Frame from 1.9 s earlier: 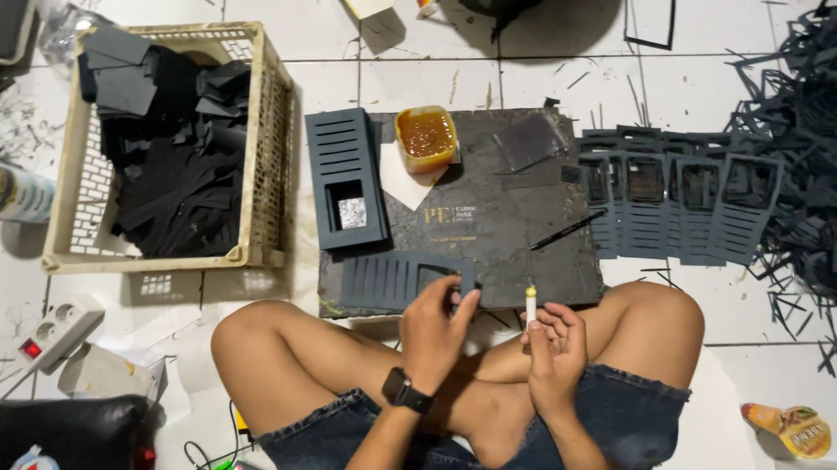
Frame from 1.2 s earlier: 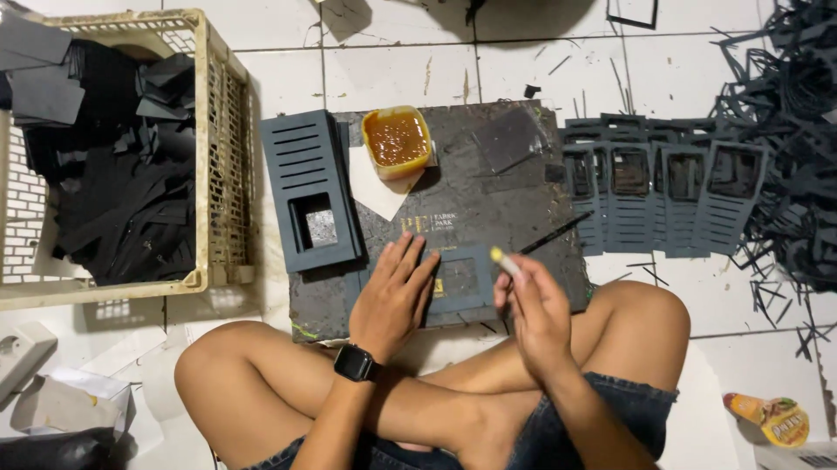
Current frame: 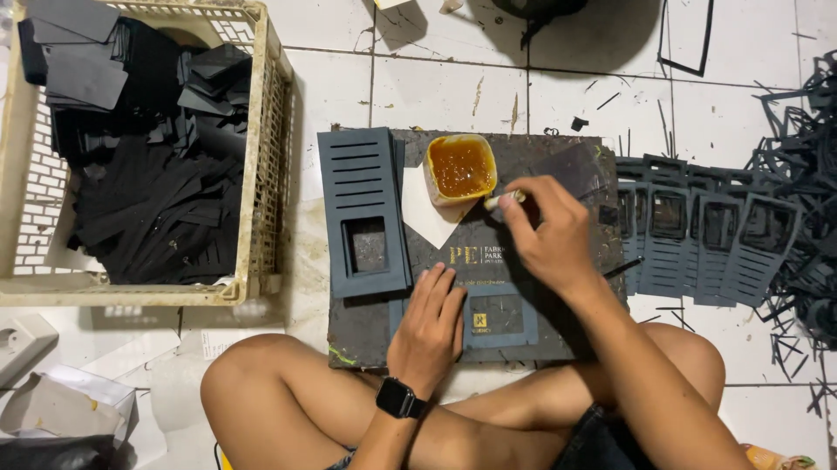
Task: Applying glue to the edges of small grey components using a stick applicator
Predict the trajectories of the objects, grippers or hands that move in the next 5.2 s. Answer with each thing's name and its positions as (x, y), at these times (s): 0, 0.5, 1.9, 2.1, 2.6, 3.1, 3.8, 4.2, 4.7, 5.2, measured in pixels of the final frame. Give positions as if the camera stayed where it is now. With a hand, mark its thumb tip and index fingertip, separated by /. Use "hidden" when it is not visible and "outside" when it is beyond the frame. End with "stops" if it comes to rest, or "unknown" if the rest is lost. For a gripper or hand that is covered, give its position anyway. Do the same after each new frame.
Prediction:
white glue applicator stick: (505, 200) (561, 278) (505, 291) (517, 291) (533, 291) (531, 316) (550, 345) (522, 313) (479, 295) (474, 325)
left hand: (459, 307)/(461, 287) (456, 291)/(454, 280) (454, 293)/(455, 280) (462, 298)/(459, 281) (488, 327)/(471, 281) (488, 328)/(470, 282) (484, 327)/(467, 282) (437, 303)/(444, 286) (437, 301)/(440, 287) (432, 301)/(438, 290)
right hand: (508, 198)/(511, 190) (587, 277)/(579, 269) (514, 292)/(508, 289) (527, 294)/(523, 289) (542, 295)/(536, 292) (542, 323)/(530, 316) (568, 347)/(556, 336) (531, 318)/(530, 305) (483, 293)/(482, 292) (479, 322)/(478, 322)

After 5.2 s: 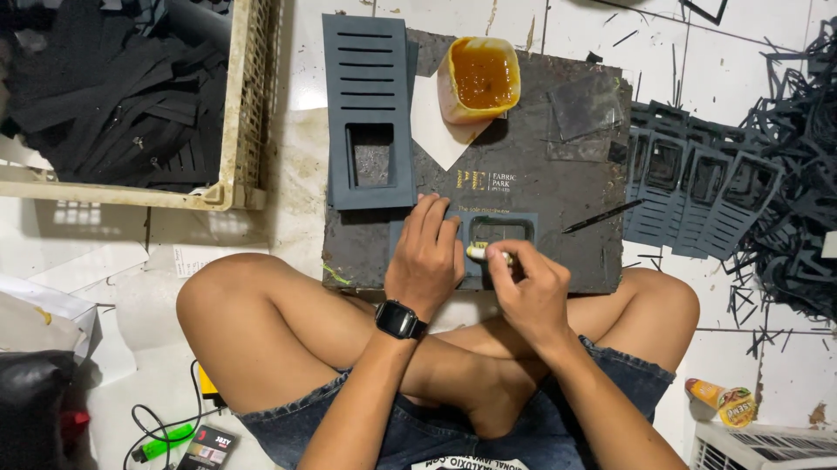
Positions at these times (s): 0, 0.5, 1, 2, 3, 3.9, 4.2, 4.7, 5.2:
white glue applicator stick: (487, 256) (515, 232) (547, 211) (528, 231) (508, 231) (493, 267) (487, 266) (483, 233) (486, 283)
right hand: (493, 252)/(492, 252) (533, 229)/(528, 227) (549, 222)/(558, 208) (531, 232)/(530, 228) (516, 230)/(516, 228) (500, 267)/(496, 261) (492, 267)/(488, 263) (487, 235)/(487, 231) (489, 284)/(488, 281)

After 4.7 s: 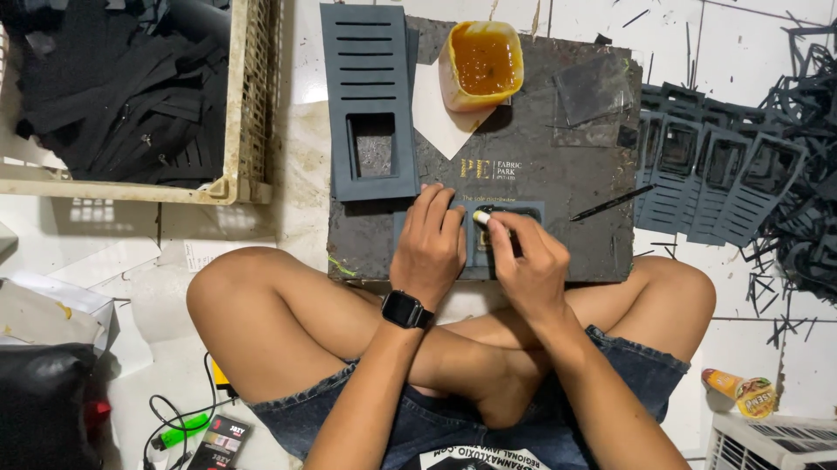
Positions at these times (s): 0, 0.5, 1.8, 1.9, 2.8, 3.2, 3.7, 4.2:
white glue applicator stick: (488, 221) (491, 271) (552, 87) (529, 117) (571, 285) (516, 272) (496, 263) (523, 266)
right hand: (492, 222)/(491, 219) (494, 272)/(494, 269) (564, 71)/(571, 84) (538, 108)/(546, 112) (604, 272)/(580, 277) (538, 273)/(536, 263) (510, 269)/(511, 260) (532, 273)/(534, 265)

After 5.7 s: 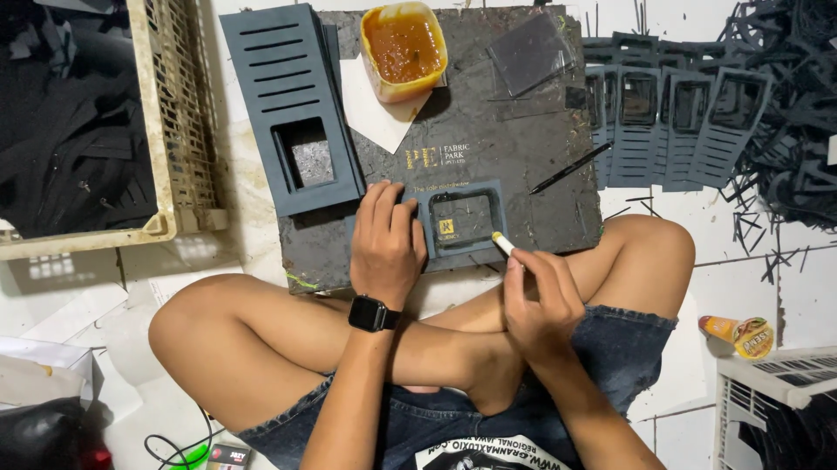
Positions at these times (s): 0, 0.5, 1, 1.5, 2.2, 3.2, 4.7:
white glue applicator stick: (506, 247) (461, 254) (447, 258) (536, 230) (507, 208) (454, 255) (439, 230)
right hand: (513, 258)/(513, 252) (469, 266)/(468, 260) (456, 266)/(453, 260) (558, 235)/(552, 225) (520, 216)/(514, 208) (465, 257)/(459, 250) (450, 234)/(446, 227)

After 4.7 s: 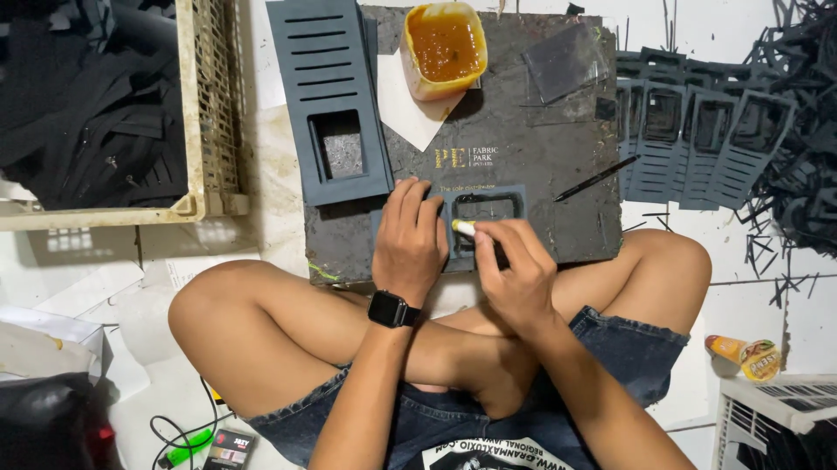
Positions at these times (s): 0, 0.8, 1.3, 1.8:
white glue applicator stick: (468, 228) (486, 201) (496, 200) (494, 201)
right hand: (479, 233)/(476, 226) (501, 205)/(497, 199) stops

